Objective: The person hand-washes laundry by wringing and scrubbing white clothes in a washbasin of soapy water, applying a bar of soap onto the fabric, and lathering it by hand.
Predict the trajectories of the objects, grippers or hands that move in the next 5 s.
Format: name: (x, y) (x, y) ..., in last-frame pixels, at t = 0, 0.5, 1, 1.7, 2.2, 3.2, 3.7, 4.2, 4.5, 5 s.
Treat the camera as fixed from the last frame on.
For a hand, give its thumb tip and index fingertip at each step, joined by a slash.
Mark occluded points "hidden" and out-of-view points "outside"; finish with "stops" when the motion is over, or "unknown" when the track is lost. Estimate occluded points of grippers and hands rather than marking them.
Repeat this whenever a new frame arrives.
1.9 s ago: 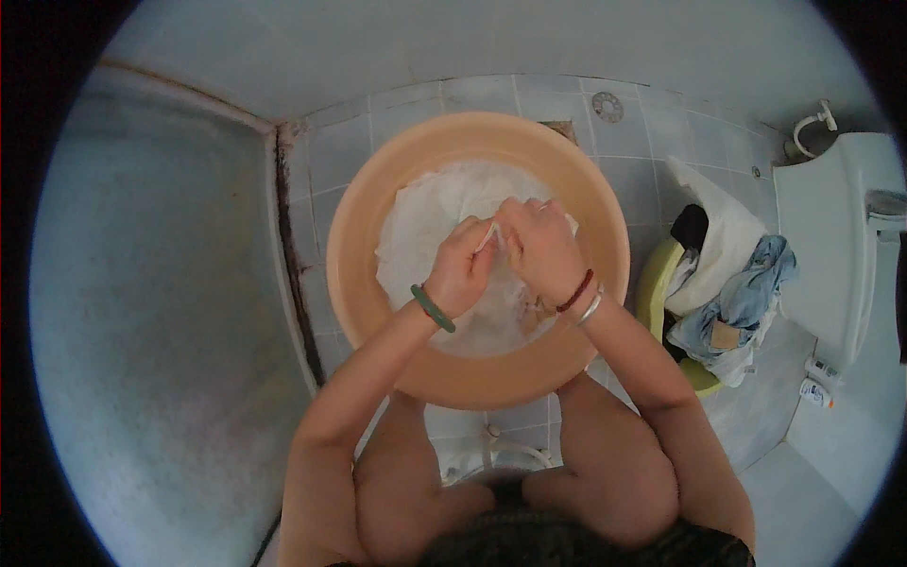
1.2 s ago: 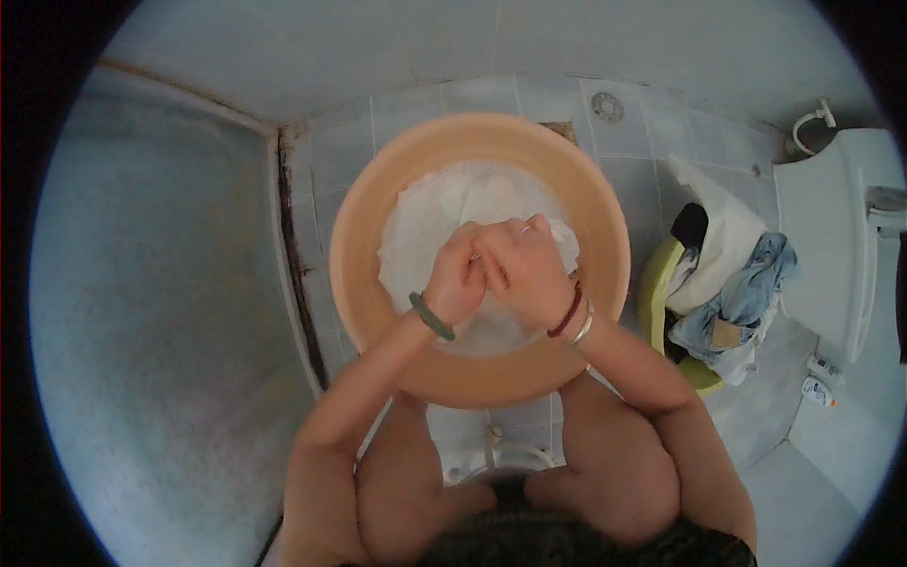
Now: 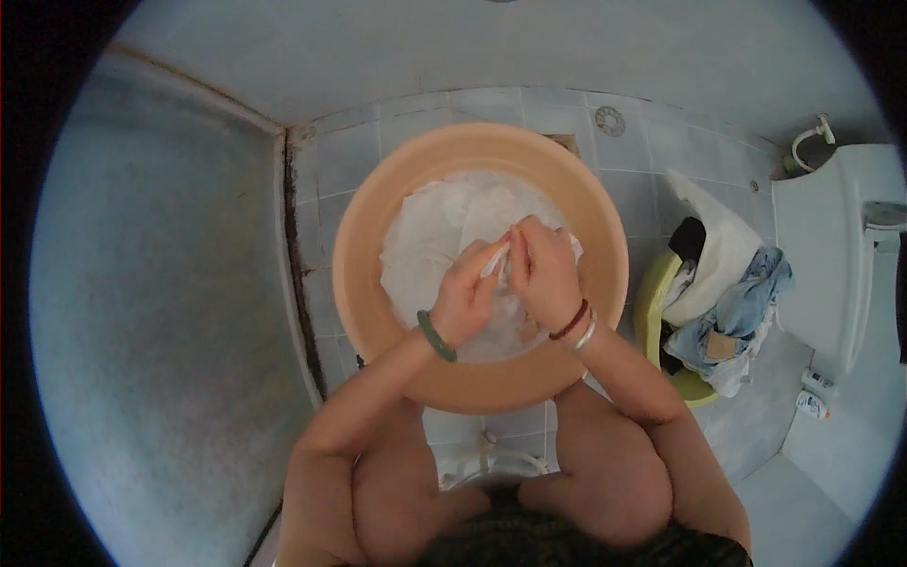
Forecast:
white garment: (456, 244) (454, 242) (450, 240) (451, 236) (471, 262) (473, 256) (447, 247) (446, 245) (446, 244) (471, 260)
left hand: (492, 272)/(507, 246) (484, 273)/(503, 249) (488, 275)/(506, 259) (481, 268)/(504, 238) (448, 241)/(467, 232) (513, 218)/(503, 222) (494, 227)/(512, 244) (475, 233)/(496, 242) (475, 227)/(498, 243) (414, 209)/(431, 242)
right hand: (504, 253)/(508, 248) (498, 250)/(499, 240) (485, 252)/(490, 254) (484, 256)/(485, 253) (535, 222)/(532, 220) (526, 214)/(528, 217) (469, 273)/(482, 284) (461, 266)/(476, 277) (465, 247)/(472, 260) (525, 231)/(536, 223)

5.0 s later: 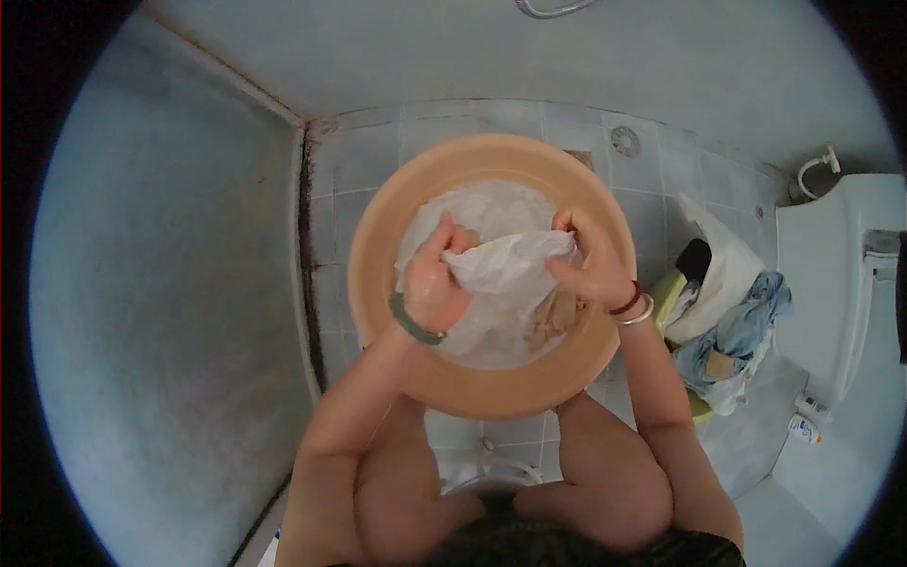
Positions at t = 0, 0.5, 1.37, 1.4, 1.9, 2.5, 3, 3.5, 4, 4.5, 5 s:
white garment: (493, 269) (499, 262) (500, 247) (499, 247) (507, 259) (484, 268) (477, 248) (497, 273) (479, 288) (475, 268) (487, 290)
left hand: (441, 215)/(457, 248) (518, 262)/(516, 259) (388, 201)/(406, 199) (386, 200)/(404, 198) (417, 210)/(433, 202) (510, 252)/(516, 232) (505, 234)/(519, 239) (509, 230)/(505, 216) (476, 249)/(464, 224) (473, 298)/(461, 298) (460, 329)/(465, 269)
right hand: (547, 245)/(557, 238) (543, 246)/(550, 242) (646, 248)/(654, 232) (650, 249)/(660, 233) (647, 240)/(667, 233) (540, 249)/(550, 242) (476, 262)/(482, 263) (534, 225)/(540, 223) (500, 249)/(510, 214) (512, 336)/(528, 312) (507, 317)/(503, 274)

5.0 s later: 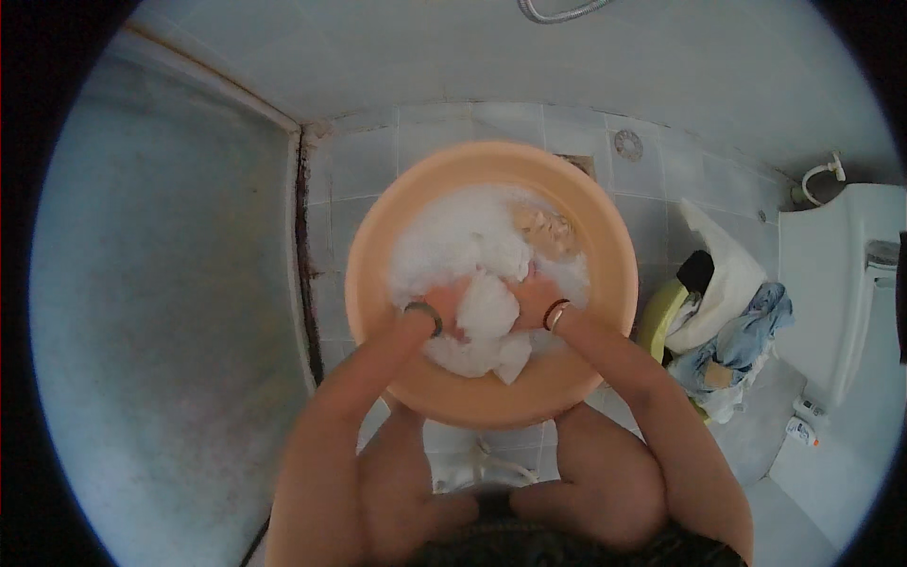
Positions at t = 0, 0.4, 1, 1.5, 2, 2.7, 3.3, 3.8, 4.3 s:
white garment: (486, 298) (473, 288) (503, 300) (473, 246) (473, 272) (474, 275) (412, 391) (473, 290) (504, 312)
left hand: (460, 337)/(464, 276) (437, 264)/(425, 250) (460, 369)/(470, 342) (410, 258)/(424, 235) (473, 319)/(450, 260) (510, 312)/(503, 294) (490, 450)/(495, 423) (422, 359)/(423, 333) (437, 370)/(450, 352)
right hand: (507, 325)/(503, 281) (497, 293)/(505, 269) (592, 334)/(600, 313) (588, 213)/(585, 200) (523, 280)/(537, 219) (527, 269)/(532, 264) (517, 349)/(503, 307) (467, 365)/(455, 297) (431, 345)/(445, 318)

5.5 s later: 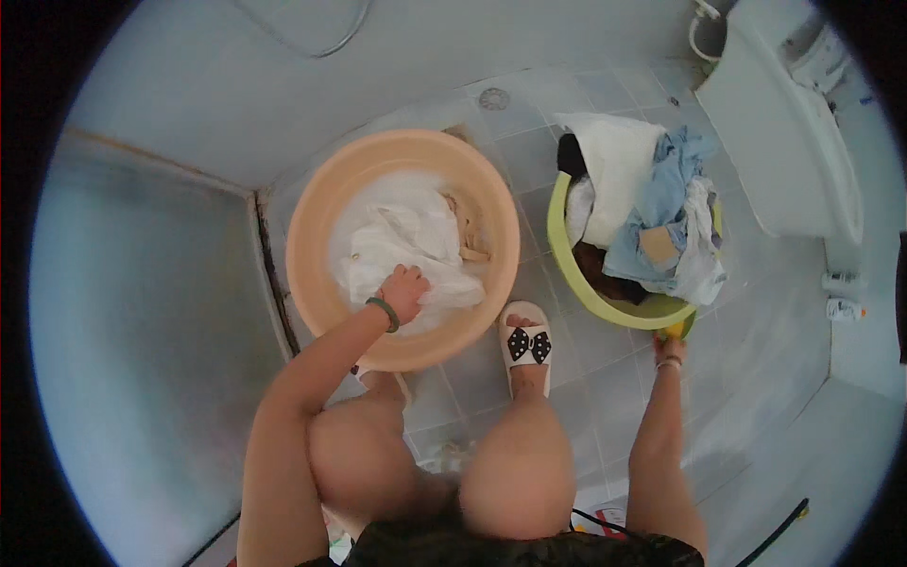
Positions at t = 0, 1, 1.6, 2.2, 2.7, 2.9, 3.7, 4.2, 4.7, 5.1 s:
white garment: (405, 252) (401, 265) (374, 250) (317, 269) (324, 229) (336, 238) (318, 226) (320, 235) (340, 244) (348, 233)
yellow soap bar: (676, 327) (535, 310) (491, 278) (387, 226) (345, 161) (395, 169) (361, 180) (387, 218) (399, 202) (454, 161)
green soap dish: (680, 326) (547, 300) (489, 303) stops
left hand: (412, 306)/(422, 287) (371, 289)/(355, 257) (412, 274)/(418, 271) (250, 259)/(240, 262) (321, 225)/(323, 198) (281, 210)/(288, 201) (387, 261)/(359, 227) (358, 255)/(359, 247) (372, 264)/(352, 241) (322, 273)/(312, 266)
right hand: (671, 328)/(672, 327) (538, 313)/(551, 283) (481, 277)/(484, 269) (381, 228)/(385, 224) (342, 178)/(341, 169) (397, 203)/(396, 191) (358, 183)/(357, 173) (384, 227)/(395, 216) (403, 201)/(387, 189) (432, 179)/(433, 155)

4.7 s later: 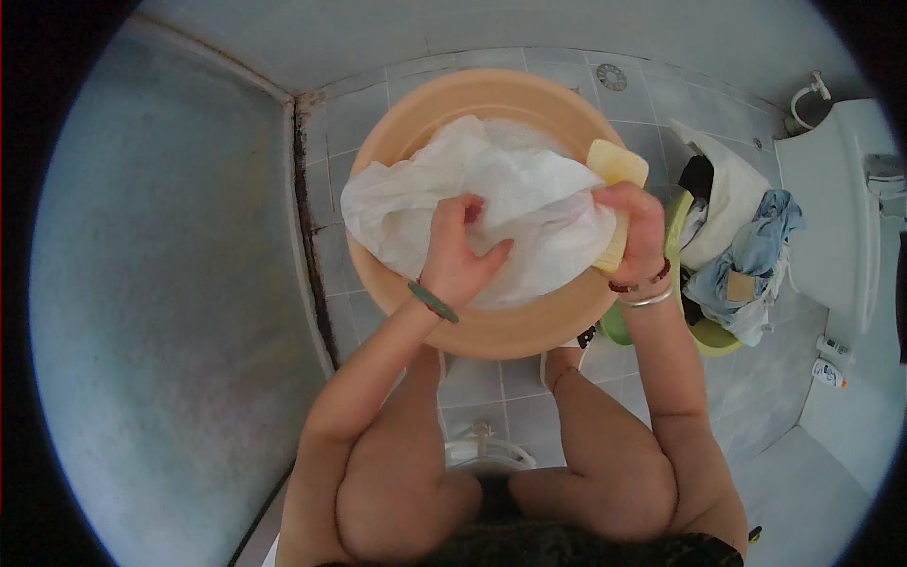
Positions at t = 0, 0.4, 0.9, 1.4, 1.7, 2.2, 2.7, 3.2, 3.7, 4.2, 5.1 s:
white garment: (475, 206) (489, 195) (489, 206) (481, 204) (466, 205) (466, 194) (467, 193) (446, 214) (463, 220) (454, 220) (454, 201)
yellow soap bar: (614, 198) (673, 176) (682, 181) (663, 177) (620, 141) (428, 257) (435, 252) (456, 185) (494, 170) (497, 181) (609, 183)
left hand: (500, 237)/(482, 203) (416, 228)/(407, 217) (397, 240)/(427, 218) (429, 220)/(441, 195) (441, 216)/(483, 200) (418, 237)/(470, 224) (404, 220)/(447, 217) (437, 216)/(485, 209) (444, 221)/(498, 218) (432, 221)/(475, 219) (542, 237)/(535, 192)
right hand: (603, 193)/(575, 164) (638, 180)/(644, 152) (664, 182)/(659, 163) (644, 171)/(641, 159) (565, 148)/(595, 145) (422, 279)/(464, 231) (433, 284)/(433, 241) (446, 212)/(484, 177) (465, 192)/(504, 175) (490, 206)/(512, 190) (588, 182)/(579, 160)

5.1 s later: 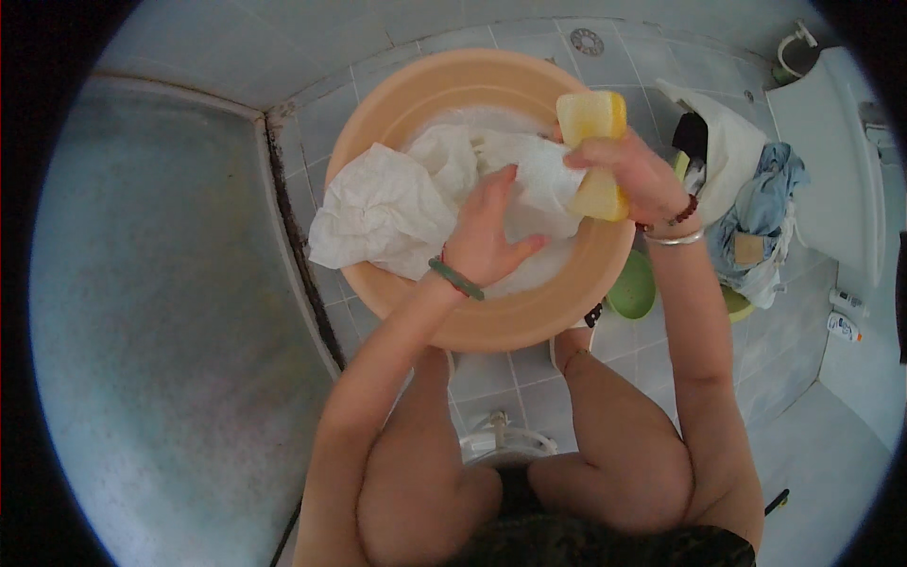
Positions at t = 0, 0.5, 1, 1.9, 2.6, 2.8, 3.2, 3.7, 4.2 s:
white garment: (432, 196) (436, 185) (425, 188) (433, 183) (469, 193) (471, 199) (459, 193) (442, 197) (435, 210)
yellow soap bar: (595, 155) (577, 192) (563, 202) (599, 152) (703, 155) (684, 140) (479, 247) (436, 259) (476, 184)
left hand: (532, 220)/(518, 173) (446, 180)/(457, 158) (491, 211)/(459, 185) (477, 204)/(497, 176) (440, 252)/(456, 233) (429, 246)/(473, 207) (444, 223)/(492, 217) (434, 200)/(484, 186) (445, 210)/(495, 192)
right hand: (572, 157)/(559, 133) (550, 180)/(550, 179) (526, 216)/(525, 188) (561, 172)/(568, 144) (685, 128)/(689, 118) (662, 109)/(664, 107) (475, 261)/(491, 222) (426, 279)/(455, 230) (443, 219)/(483, 186)

